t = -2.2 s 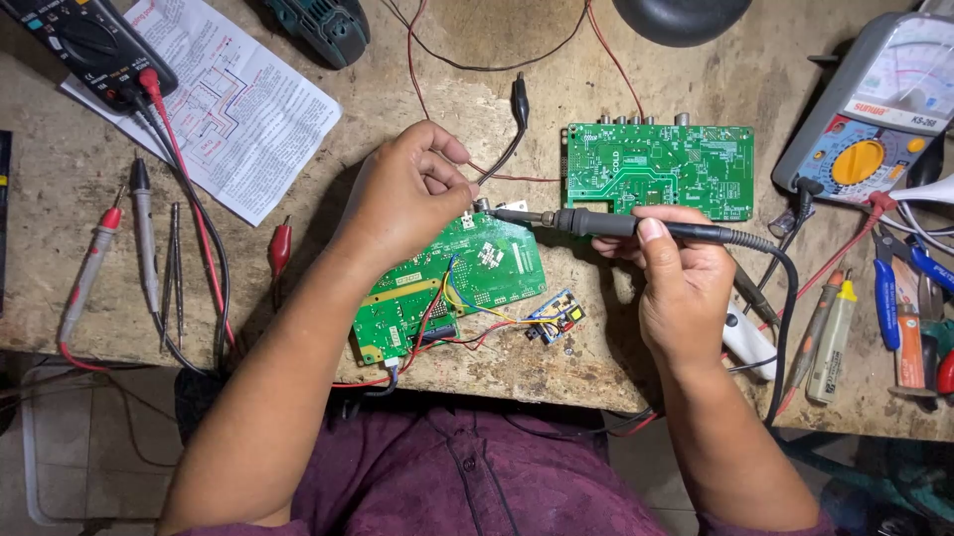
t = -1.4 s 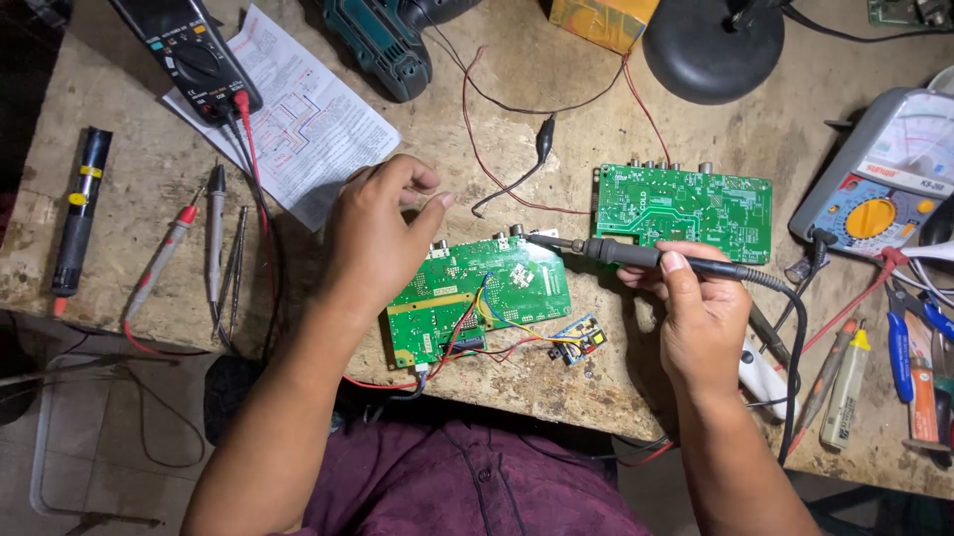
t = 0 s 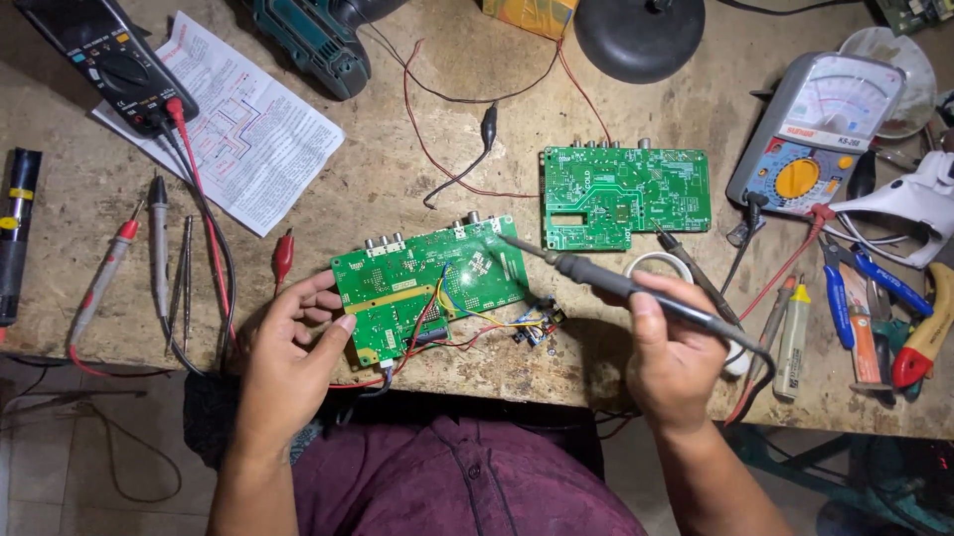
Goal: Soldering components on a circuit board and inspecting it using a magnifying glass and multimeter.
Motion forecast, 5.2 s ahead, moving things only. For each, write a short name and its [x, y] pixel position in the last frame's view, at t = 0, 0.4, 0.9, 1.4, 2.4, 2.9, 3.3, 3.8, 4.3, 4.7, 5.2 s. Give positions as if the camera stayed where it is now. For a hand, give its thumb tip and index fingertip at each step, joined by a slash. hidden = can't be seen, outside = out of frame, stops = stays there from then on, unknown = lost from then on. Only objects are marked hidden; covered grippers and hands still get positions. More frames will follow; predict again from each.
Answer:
soldering iron: [608, 281] [575, 276] [589, 257] [589, 255] outside outside outside outside hidden hidden hidden
green circuit board with yellow stripe and attached wires: [431, 286] [431, 287] [432, 287] [430, 286] [382, 262] [391, 266] [400, 270] [413, 276] [433, 283] [434, 287] [422, 299]
white magnifying glass: [678, 283] [678, 283] [678, 283] [678, 283] [678, 283] [678, 283] [678, 283] [678, 283] [777, 326] [736, 230] [546, 242]
left hand: [347, 319]/[336, 277] [348, 322]/[334, 279] [349, 324]/[333, 280] [350, 326]/[332, 282] [320, 292]/[314, 253] unknown
right hand: [642, 301]/[643, 280] [602, 289]/[601, 271] [629, 271]/[623, 257] [628, 264]/[617, 252] outside outside outside [886, 311]/[901, 299] [732, 299]/[731, 269] [694, 219]/[722, 186] [560, 280]/[568, 246]

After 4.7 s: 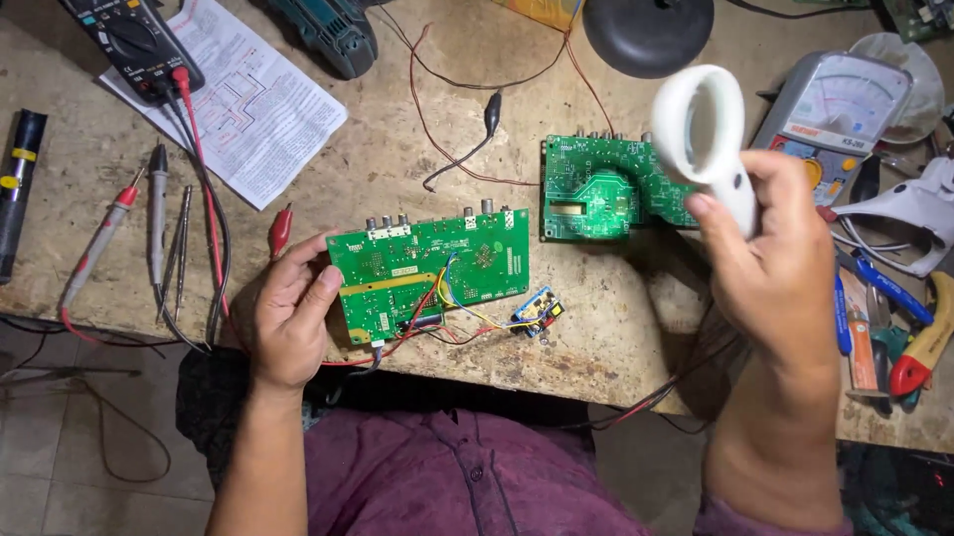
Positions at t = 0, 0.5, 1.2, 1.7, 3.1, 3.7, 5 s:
white magnifying glass: [718, 161] [539, 243] [564, 269] [562, 272] [548, 276] [544, 288] [649, 190]
left hand: [331, 275]/[329, 239] [323, 284]/[316, 250] [318, 296]/[309, 262] [319, 295]/[313, 260] [320, 292]/[312, 260] [322, 286]/[318, 248] [328, 267]/[319, 235]
right hand: [692, 207]/[722, 174] [554, 263]/[563, 229] [576, 290]/[588, 245] [576, 295]/[585, 251] [569, 294]/[569, 253] [568, 302]/[565, 273] [631, 233]/[667, 178]

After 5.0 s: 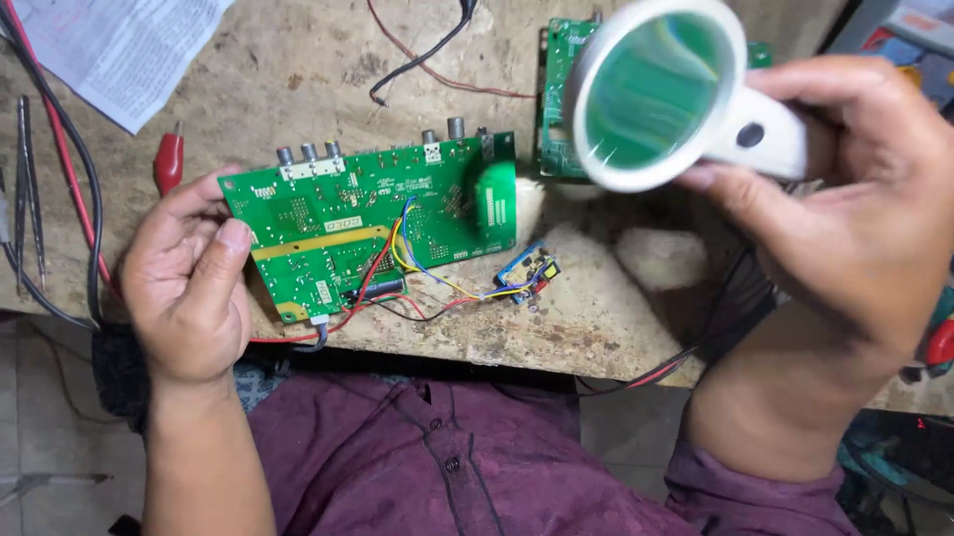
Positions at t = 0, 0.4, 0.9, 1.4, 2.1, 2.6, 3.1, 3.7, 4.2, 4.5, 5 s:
green circuit board with yellow stripe and attached wires: [376, 220] [378, 218] [369, 220] [365, 219] [366, 218] [388, 210] [373, 203] [397, 215] stops
white magnifying glass: [715, 119] [550, 297] [553, 314] [555, 316] [560, 315] outside outside stops
gray multimeter probe with black lead: [713, 174] [713, 174] [713, 174] [713, 174] [713, 174] [713, 174] [713, 174] [704, 208] [403, 365] [141, 290] [306, 169]
gray multimeter probe with red lead: hidden hidden hidden hidden hidden hidden hidden hidden [832, 313] [802, 273] [906, 383]
left hand: [236, 227]/[220, 178] [236, 225]/[223, 177] [234, 233]/[216, 182] [233, 229]/[217, 182] [232, 231]/[220, 182] [263, 221]/[229, 161] [255, 237]/[219, 182] [440, 294]/[435, 251] [477, 315]/[500, 272] [212, 277]/[218, 185] [352, 175]/[359, 153]
right hand: [671, 184]/[737, 98] [582, 303]/[567, 263] [575, 312]/[557, 274] [583, 313]/[564, 274] [585, 309]/[568, 263] [770, 19]/outside outside [723, 239]/[738, 229] [852, 298]/[848, 258] [840, 275]/[818, 253] [853, 338]/[869, 314]

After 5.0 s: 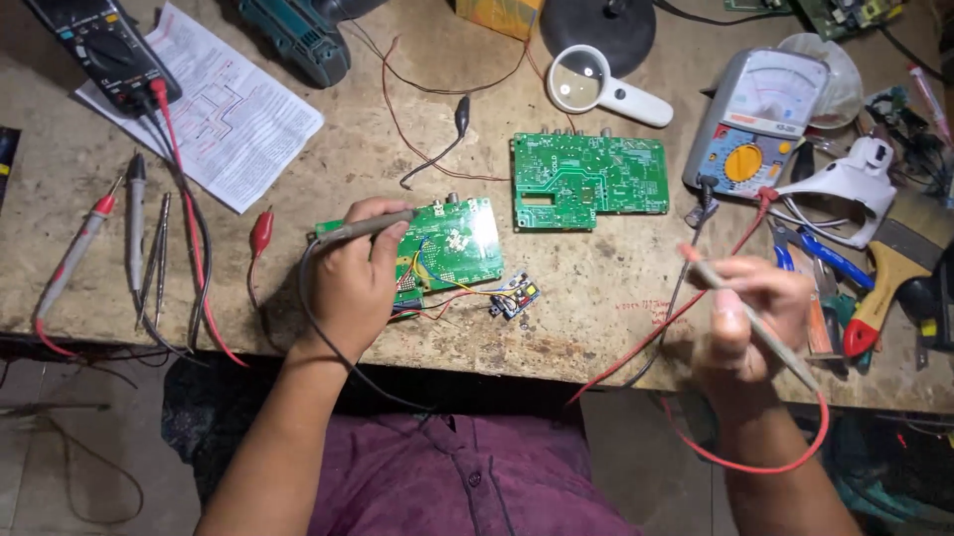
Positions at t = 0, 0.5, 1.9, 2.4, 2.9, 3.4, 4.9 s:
gray multimeter probe with black lead: [362, 228] [376, 190] [392, 195] stops
gray multimeter probe with red lead: [753, 320] [546, 229] [539, 235] [540, 234] [542, 235] [521, 322] [548, 305]
left hand: [397, 223]/[401, 211] [410, 195]/[410, 193] [426, 199]/[425, 194] stops
right hand: [715, 296]/[723, 282] [495, 213]/[498, 194] [494, 226]/[489, 214] [493, 227]/[488, 214] [488, 236]/[483, 228] [464, 302]/[465, 297] [491, 286]/[495, 284]

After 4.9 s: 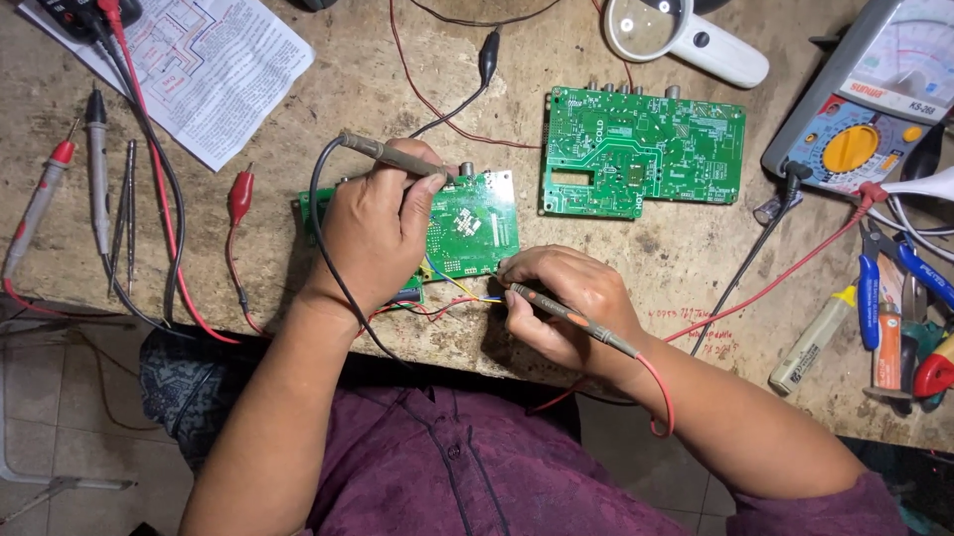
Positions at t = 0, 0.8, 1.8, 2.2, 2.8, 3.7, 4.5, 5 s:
gray multimeter probe with red lead: [571, 317] [572, 317] [571, 328] [567, 326] [571, 328] [571, 327] [573, 329] [566, 338]

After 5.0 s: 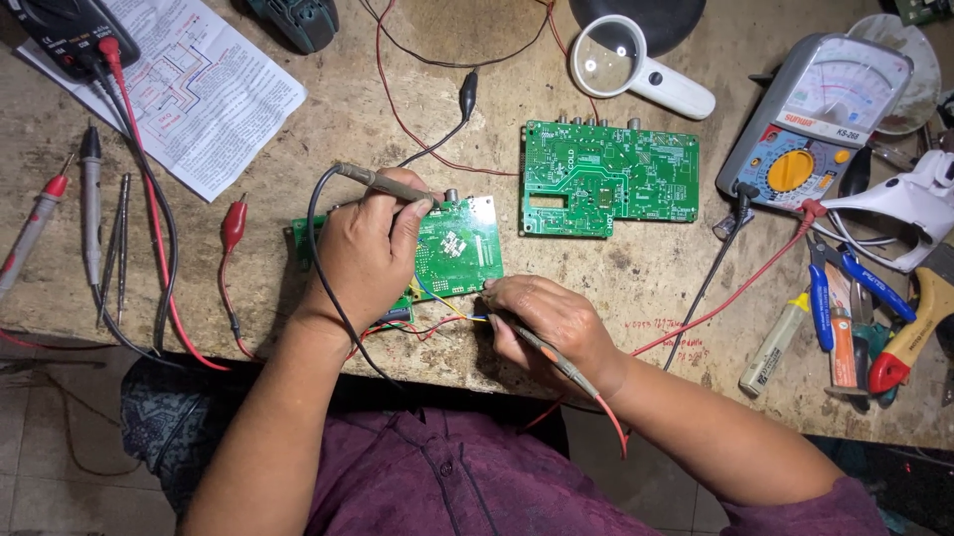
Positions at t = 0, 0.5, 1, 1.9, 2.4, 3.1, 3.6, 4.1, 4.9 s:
gray multimeter probe with black lead: [386, 183] [388, 183] [384, 183] [384, 182] [376, 183] [386, 185] [486, 391] [607, 338] [551, 348]
gray multimeter probe with red lead: [549, 350] [553, 341] [554, 340] [553, 340] [552, 339] [567, 333] [593, 367] [352, 327] [368, 230]
left hand: [418, 203]/[418, 195] [419, 204]/[419, 196] [418, 202]/[419, 192] [419, 202]/[417, 192] [423, 201]/[421, 191] [425, 205]/[423, 195] [502, 335]/[515, 321] [426, 251]/[426, 239] [429, 222]/[441, 206]
right hand: [489, 315]/[491, 305] [493, 310]/[496, 302] [494, 309]/[497, 303] [493, 309]/[495, 301] [497, 308]/[498, 302] [507, 308]/[507, 299] [512, 340]/[510, 307] [564, 283]/[560, 248] [493, 314]/[497, 302]

